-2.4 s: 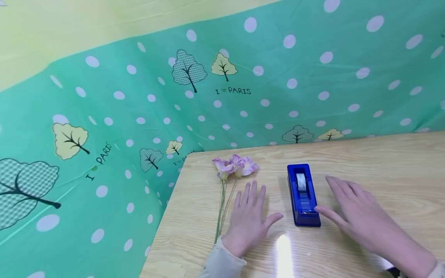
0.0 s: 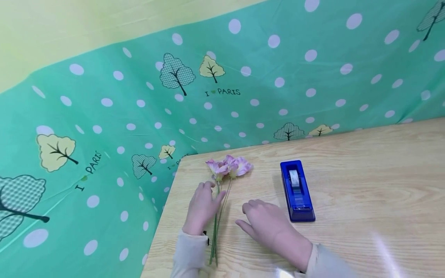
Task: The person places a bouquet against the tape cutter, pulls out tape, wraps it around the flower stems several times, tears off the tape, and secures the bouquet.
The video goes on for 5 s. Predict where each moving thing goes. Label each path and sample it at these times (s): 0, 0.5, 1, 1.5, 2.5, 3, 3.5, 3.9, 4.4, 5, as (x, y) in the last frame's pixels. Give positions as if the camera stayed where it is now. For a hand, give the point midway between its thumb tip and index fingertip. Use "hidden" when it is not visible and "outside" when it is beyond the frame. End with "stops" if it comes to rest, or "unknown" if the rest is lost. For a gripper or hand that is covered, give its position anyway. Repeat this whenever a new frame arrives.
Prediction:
bouquet of pink and purple flowers: (222, 181) (222, 181) (222, 181) (223, 182) (221, 180) (221, 178) (220, 175) (219, 174) (219, 172) (217, 175)
left hand: (217, 190) (215, 194) (219, 206) (220, 207) (220, 210) (220, 208) (219, 206) (219, 205) (223, 202) (217, 190)
right hand: (240, 221) (227, 228) (222, 235) (218, 236) (218, 234) (222, 233) (221, 227) (221, 228) stops

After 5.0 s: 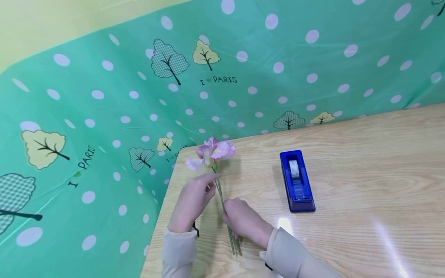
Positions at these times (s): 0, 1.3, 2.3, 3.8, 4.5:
bouquet of pink and purple flowers: (214, 168) (210, 166) (212, 170) (236, 189) (248, 197)
left hand: (215, 183) (215, 178) (221, 182) (249, 199) (269, 203)
right hand: (222, 221) (226, 223) (248, 225) (287, 228) (313, 222)

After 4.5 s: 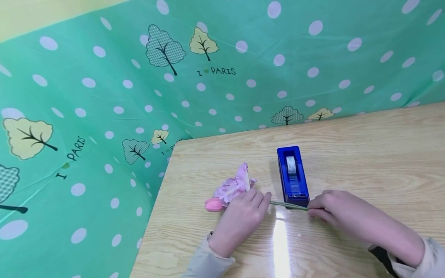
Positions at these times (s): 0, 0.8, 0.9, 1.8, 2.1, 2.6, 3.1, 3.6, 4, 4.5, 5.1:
bouquet of pink and purple flowers: (243, 193) (255, 199) stops
left hand: (265, 199) (279, 205) (280, 205) (279, 206) (279, 207) stops
right hand: (309, 220) (328, 215) (329, 215) (318, 207) (304, 195) (296, 194) (294, 191) (296, 194) (295, 197) (295, 206) (296, 209)

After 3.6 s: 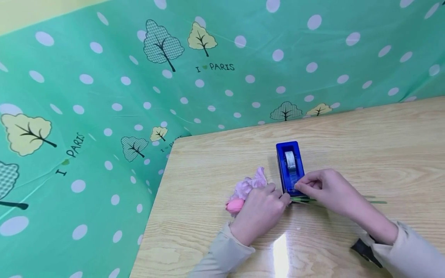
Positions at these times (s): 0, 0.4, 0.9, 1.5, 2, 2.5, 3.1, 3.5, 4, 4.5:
right hand: (295, 189) (294, 192) (294, 201) (295, 203) (298, 206) (298, 205) (298, 206) (300, 208) (305, 208) (304, 205)

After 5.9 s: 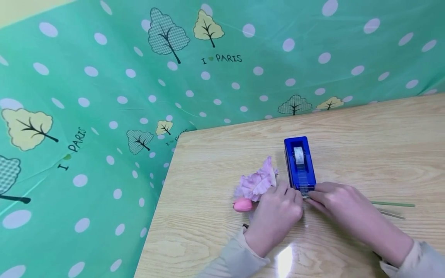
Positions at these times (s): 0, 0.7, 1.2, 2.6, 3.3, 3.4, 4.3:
left hand: (294, 196) (297, 200) (299, 199) (302, 202) (303, 205) (302, 204) (298, 203)

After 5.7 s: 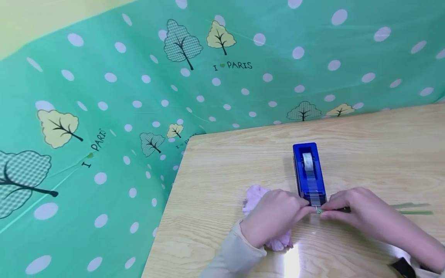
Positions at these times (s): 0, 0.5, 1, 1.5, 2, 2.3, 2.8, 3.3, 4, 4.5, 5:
bouquet of pink and purple flowers: (271, 213) (270, 213) (270, 206) (272, 201) (272, 202) (271, 202) (272, 203) (272, 203) (272, 203) (276, 206) (271, 202)
left hand: (309, 214) (314, 218) (315, 213) (315, 213) (313, 215) (311, 214) (313, 218) (310, 217) (312, 216) (314, 222) (313, 215)
right hand: (319, 217) (319, 217) (319, 214) (319, 213) (315, 208) (316, 209) (314, 206) (313, 207) (315, 207) (318, 215) (315, 207)

